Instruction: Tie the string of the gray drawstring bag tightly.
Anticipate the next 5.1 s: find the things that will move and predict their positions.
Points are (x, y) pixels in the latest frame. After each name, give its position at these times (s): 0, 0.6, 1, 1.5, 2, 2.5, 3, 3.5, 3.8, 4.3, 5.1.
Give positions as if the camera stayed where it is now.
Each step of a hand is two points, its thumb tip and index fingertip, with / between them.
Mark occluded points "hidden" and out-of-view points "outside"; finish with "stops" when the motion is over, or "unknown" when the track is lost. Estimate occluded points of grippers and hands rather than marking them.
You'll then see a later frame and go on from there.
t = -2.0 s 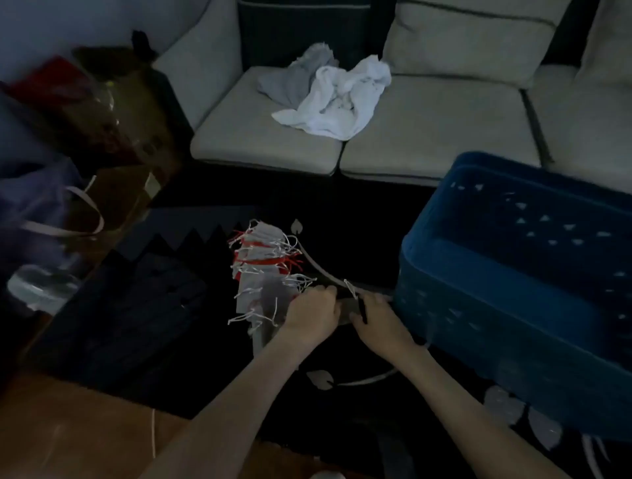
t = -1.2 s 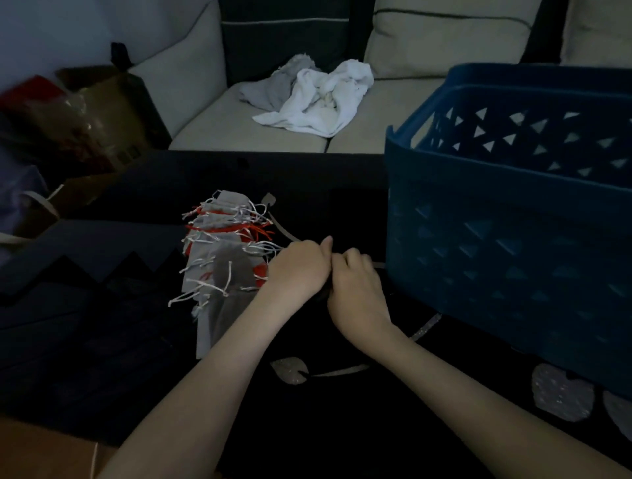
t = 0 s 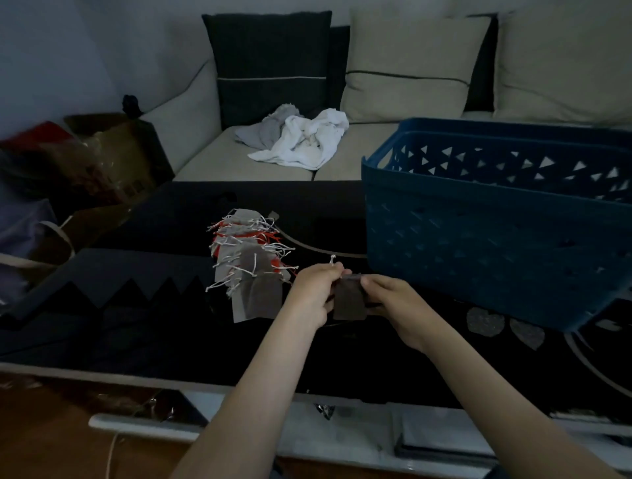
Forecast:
gray drawstring bag: (350, 298) (351, 291) (335, 311) (350, 328) (357, 335) (373, 325) (372, 324) (375, 299) (355, 284) (363, 309) (381, 315)
left hand: (341, 266)/(347, 267) (334, 255)/(342, 252) (326, 267)/(334, 268) (343, 273)/(349, 276) (371, 295)/(362, 307) (363, 300)/(364, 301) (370, 305)/(358, 323) (339, 284)/(331, 309) (330, 257)/(329, 281) (356, 274)/(361, 273) (369, 276)/(378, 286)
right hand: (359, 277)/(343, 280) (359, 265)/(346, 257) (358, 290)/(340, 289) (363, 312)/(352, 313) (356, 311)/(362, 313) (383, 300)/(383, 310) (378, 295)/(371, 298) (398, 287)/(401, 307) (399, 279)/(391, 290) (382, 273)/(380, 272) (360, 286)/(357, 272)

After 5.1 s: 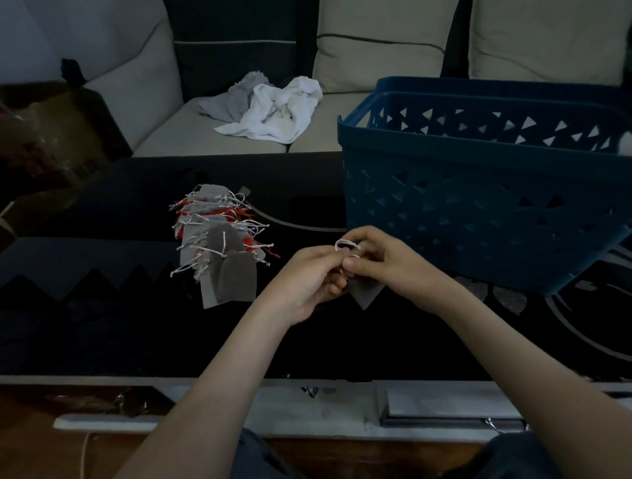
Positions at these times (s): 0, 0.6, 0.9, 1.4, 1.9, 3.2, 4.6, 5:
gray drawstring bag: (364, 289) (368, 288) (375, 289) (374, 282) (374, 279) (355, 291) (359, 263) (355, 283)
left hand: (350, 249)/(360, 258) (347, 249)/(353, 254) (348, 260)/(348, 253) (352, 243)/(347, 245) (351, 242)/(351, 252) (347, 244)/(356, 228) (340, 229)/(358, 233) (345, 243)/(361, 246)
right hand: (340, 260)/(337, 245) (353, 266)/(346, 238) (353, 262)/(346, 243) (356, 245)/(348, 254) (366, 234)/(361, 239) (353, 250)/(350, 258) (371, 253)/(358, 253) (369, 237)/(377, 267)

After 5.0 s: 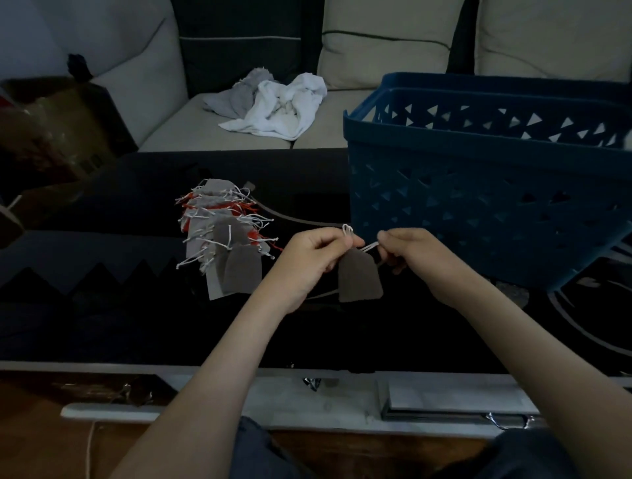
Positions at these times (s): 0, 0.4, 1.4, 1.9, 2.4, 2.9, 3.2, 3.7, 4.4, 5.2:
gray drawstring bag: (358, 276) (365, 278) (369, 279) (359, 281) (369, 276) (366, 275) (365, 284) (375, 285) (376, 277) (373, 261)
left hand: (350, 236)/(365, 239) (354, 238)/(345, 230) (353, 231)/(363, 245) (351, 238)/(363, 241) (357, 233)/(371, 233) (360, 237)/(369, 237) (358, 241)/(366, 242) (354, 251)/(358, 254) (363, 240)/(360, 241) (354, 228)/(352, 233)
right hand: (374, 231)/(381, 260) (367, 232)/(362, 242) (355, 237)/(364, 242) (351, 246)/(350, 243) (360, 248)/(355, 252) (365, 242)/(356, 253) (357, 251)/(357, 261) (357, 253)/(359, 258) (368, 241)/(367, 250) (376, 229)/(352, 232)

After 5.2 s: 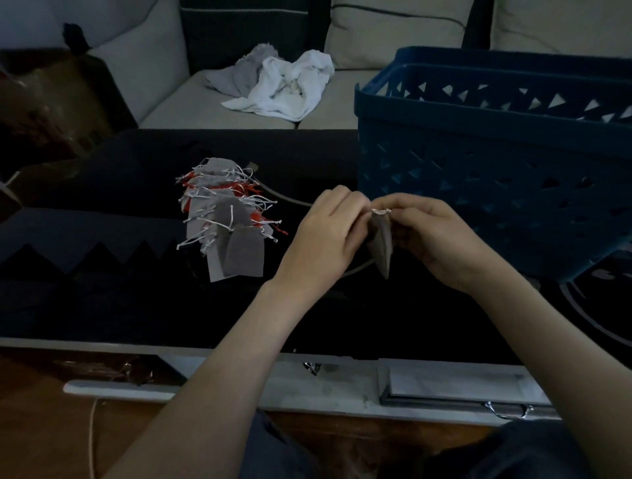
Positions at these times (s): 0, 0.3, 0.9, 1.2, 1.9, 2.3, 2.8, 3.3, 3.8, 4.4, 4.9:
gray drawstring bag: (381, 246) (391, 248) (385, 258) (380, 267) (395, 262) (399, 260) (392, 271) (388, 277) (378, 262) (378, 255) (366, 253)
left hand: (363, 210)/(360, 217) (368, 210)/(366, 215) (369, 220)/(366, 227) (373, 230)/(365, 232) (371, 228)/(372, 232) (370, 223)/(372, 231) (365, 235)/(370, 239) (361, 247)/(362, 248) (365, 219)/(360, 226) (362, 220)/(360, 221) (357, 210)/(342, 212)
right hand: (385, 212)/(360, 214) (380, 210)/(370, 215) (382, 220)/(370, 229) (379, 228)/(371, 236) (375, 229)/(369, 235) (377, 224)/(374, 233) (370, 234)/(370, 238) (365, 239)/(365, 244) (374, 220)/(356, 222) (372, 218)/(364, 221) (373, 215)/(368, 219)

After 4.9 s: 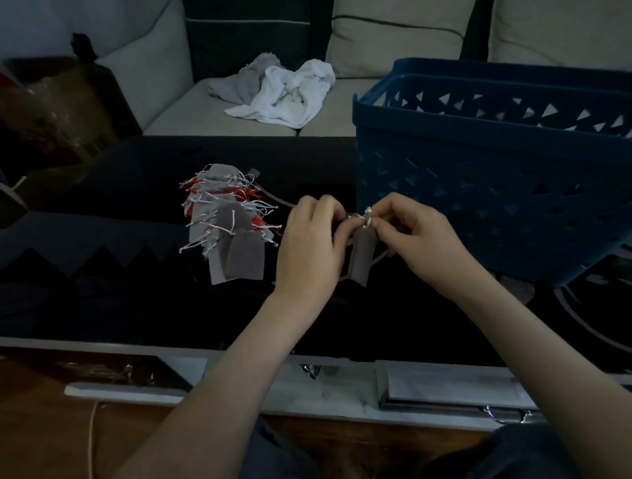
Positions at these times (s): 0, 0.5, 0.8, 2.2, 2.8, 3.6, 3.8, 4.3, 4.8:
gray drawstring bag: (362, 256) (367, 241) (357, 230) (368, 271) (368, 271) (368, 271) (368, 271) (368, 271) hidden
gray drawstring bag: (245, 256) (245, 256) (245, 256) (352, 240) (350, 261) (342, 264) (346, 278) (358, 279) (380, 285)
left hand: (354, 215)/(339, 217) (351, 223)/(345, 234) (347, 225)/(345, 236) (358, 247)/(353, 258) (322, 212)/(345, 218) (294, 211)/(309, 223) (307, 221)/(322, 237) (365, 268)/(375, 264) (364, 243)/(369, 272)
right hand: (370, 220)/(365, 223) (375, 222)/(376, 225) (352, 234)/(350, 220) (351, 222)/(337, 226) (351, 227)/(336, 229) (370, 238)/(366, 252) (369, 248)/(368, 261) (359, 241)/(350, 236) (355, 229)/(344, 213)

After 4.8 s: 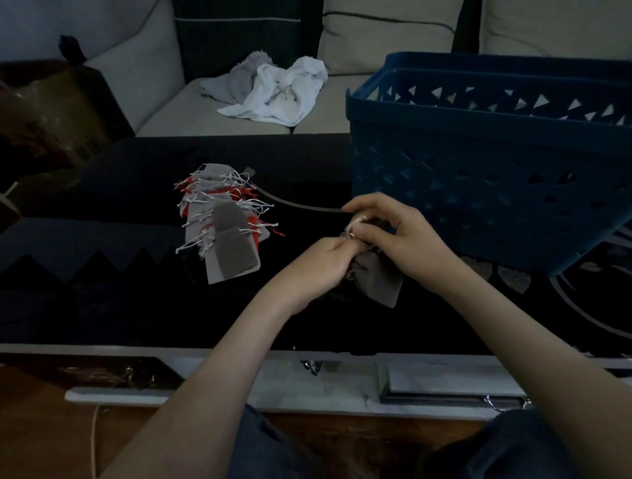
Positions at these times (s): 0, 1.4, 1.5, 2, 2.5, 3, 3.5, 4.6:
gray drawstring bag: (378, 278) (368, 277) (370, 278) (376, 274) (373, 276) (366, 262) (376, 263) (337, 245)
left hand: (361, 238)/(367, 266) (349, 230)/(357, 240) (347, 227)/(358, 234) (350, 233)/(363, 235) (348, 228)/(348, 230) (357, 224)/(357, 222) (359, 221)/(353, 222) (324, 220)/(324, 227)
right hand: (352, 224)/(341, 208) (344, 240)/(342, 226) (344, 243)/(338, 228) (360, 245)/(351, 228) (353, 238)/(345, 230) (357, 225)/(345, 236) (358, 225)/(355, 227) (385, 220)/(380, 238)

